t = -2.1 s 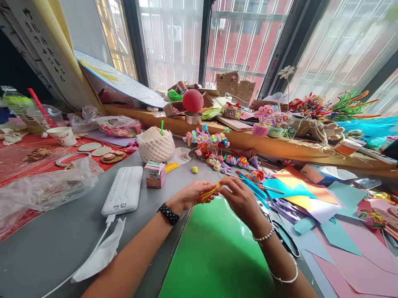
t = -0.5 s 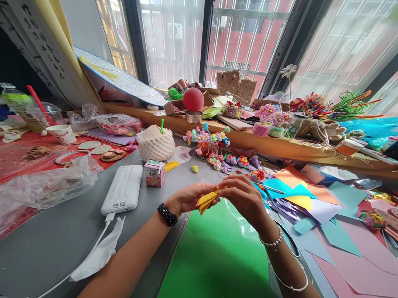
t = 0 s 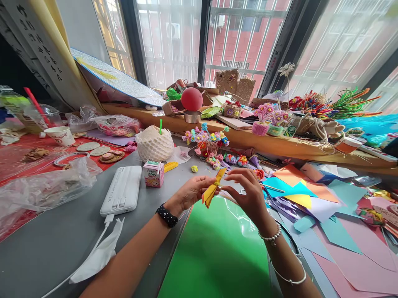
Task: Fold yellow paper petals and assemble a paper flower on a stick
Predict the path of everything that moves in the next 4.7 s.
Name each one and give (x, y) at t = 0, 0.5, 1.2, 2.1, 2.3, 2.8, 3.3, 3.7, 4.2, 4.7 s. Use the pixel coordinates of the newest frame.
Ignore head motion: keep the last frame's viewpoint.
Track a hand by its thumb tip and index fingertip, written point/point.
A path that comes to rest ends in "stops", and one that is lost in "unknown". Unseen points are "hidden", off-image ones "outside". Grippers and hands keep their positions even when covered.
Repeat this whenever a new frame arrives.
left hand: (217, 180)/(217, 185) (220, 181)/(216, 185) (221, 183)/(225, 183) (219, 181)/(221, 176) (219, 181)/(222, 177) (219, 181)/(222, 174) (220, 183)/(223, 178) (220, 182)/(224, 178) (219, 185)/(223, 177) (220, 187)/(220, 179)
right hand: (224, 187)/(225, 181) (221, 187)/(220, 189) (222, 190)/(220, 192) (222, 186)/(225, 187) (223, 186)/(225, 189) (221, 186)/(222, 187) (222, 187)/(222, 192) stops

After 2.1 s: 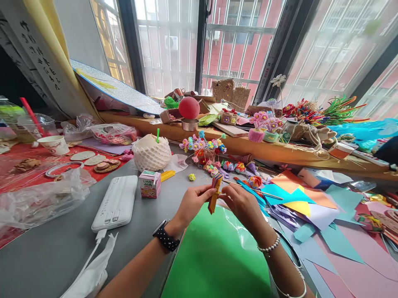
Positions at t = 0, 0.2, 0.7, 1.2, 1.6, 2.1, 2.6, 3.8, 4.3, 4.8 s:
left hand: (217, 191)/(219, 185) (217, 191)/(221, 186) (217, 191)/(220, 183) (218, 192)/(221, 187) (218, 192)/(222, 187) (217, 195)/(221, 186) (218, 197)/(218, 188) (221, 198)/(220, 194) (218, 195)/(215, 194) (213, 186)/(218, 196)

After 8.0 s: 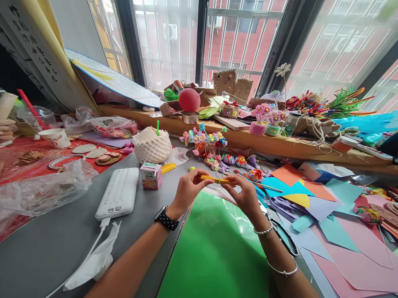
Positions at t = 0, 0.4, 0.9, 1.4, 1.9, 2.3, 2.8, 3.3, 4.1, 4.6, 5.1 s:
bundle of folded yellow paper petals: (218, 180) (215, 181) (214, 180) (211, 181) (216, 183) (221, 192) (220, 194) (217, 186) (214, 182) (213, 177) (212, 175)
left hand: (213, 181)/(208, 174) (215, 180)/(211, 179) (217, 184)/(214, 177) (217, 184)/(214, 182) (218, 187)/(217, 181) (220, 192)/(219, 188) (221, 191)/(218, 191) (221, 188)/(218, 189) (213, 178)/(212, 177) (204, 171)/(202, 162) (202, 171)/(200, 162)
right hand: (224, 185)/(223, 182) (220, 187)/(221, 183) (221, 186)/(219, 183) (222, 186)/(219, 186) (222, 185)/(223, 185) (223, 193)/(221, 196) (222, 192)/(216, 198) (222, 189)/(216, 200) (220, 190)/(213, 181) (222, 188)/(221, 173) (224, 186)/(222, 174)

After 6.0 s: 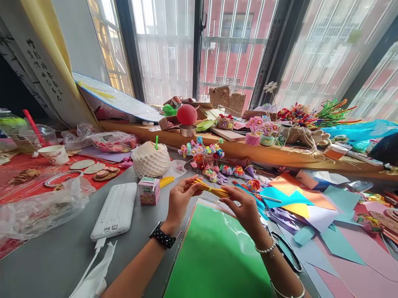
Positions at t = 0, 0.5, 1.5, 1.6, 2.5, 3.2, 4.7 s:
bundle of folded yellow paper petals: (210, 190) (214, 188) (217, 191) (216, 192) (219, 203) (213, 208) (215, 206)
left hand: (200, 184)/(198, 176) (205, 190)/(202, 179) (206, 192)/(205, 187) (206, 192)/(205, 186) (215, 198)/(212, 186) (223, 205)/(219, 202) (220, 203)/(216, 197)
right hand: (222, 199)/(220, 188) (228, 195)/(225, 187) (230, 196)/(227, 192) (229, 197)/(227, 194) (223, 199)/(224, 199) (221, 198)/(224, 195) (219, 200)/(222, 199)

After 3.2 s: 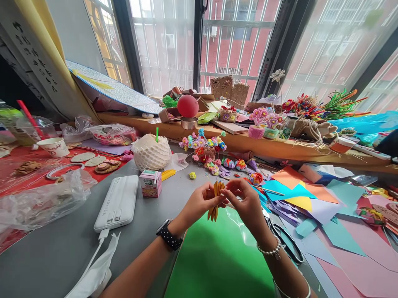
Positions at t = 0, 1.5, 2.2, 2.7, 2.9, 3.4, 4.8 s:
bundle of folded yellow paper petals: (216, 200) (218, 198) (218, 192) (219, 192) (221, 195) (224, 203) (217, 202)
left hand: (226, 197)/(221, 195) (223, 195)/(218, 190) (218, 195)/(219, 190) (218, 197)/(219, 191) (221, 199)/(220, 192) (224, 206)/(221, 201) unknown
right hand: (224, 191)/(227, 188) (222, 192)/(224, 191) (226, 195)/(223, 195) (225, 196)/(226, 194) (223, 197)/(227, 194) (224, 205)/(229, 203) (224, 191)/(227, 192)

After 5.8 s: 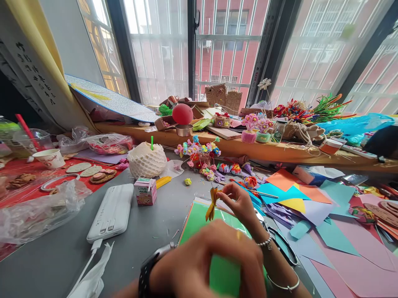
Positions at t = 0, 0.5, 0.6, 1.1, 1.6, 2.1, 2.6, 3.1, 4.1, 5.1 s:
bundle of folded yellow paper petals: (213, 204) (218, 207) (217, 206) (220, 207) (223, 206) (223, 205) (220, 206) (220, 208) (215, 217) (216, 216)
left hand: (265, 297)/outside (217, 192)/(218, 189) (219, 194)/(220, 188) (216, 194)/(216, 192) (216, 195)/(217, 195) (215, 195)/(216, 195) (216, 193)/(215, 195) (218, 195)/(218, 196) (218, 205)/(217, 200) (217, 203)/(215, 199)
right hand: (219, 193)/(223, 195) (218, 196)/(221, 197) (218, 196)/(221, 197) (220, 196)/(222, 196) (222, 196)/(224, 197) (222, 196)/(224, 196) (221, 196)/(223, 196) (221, 195)/(224, 196) (220, 204)/(222, 202) (217, 202)/(219, 201)

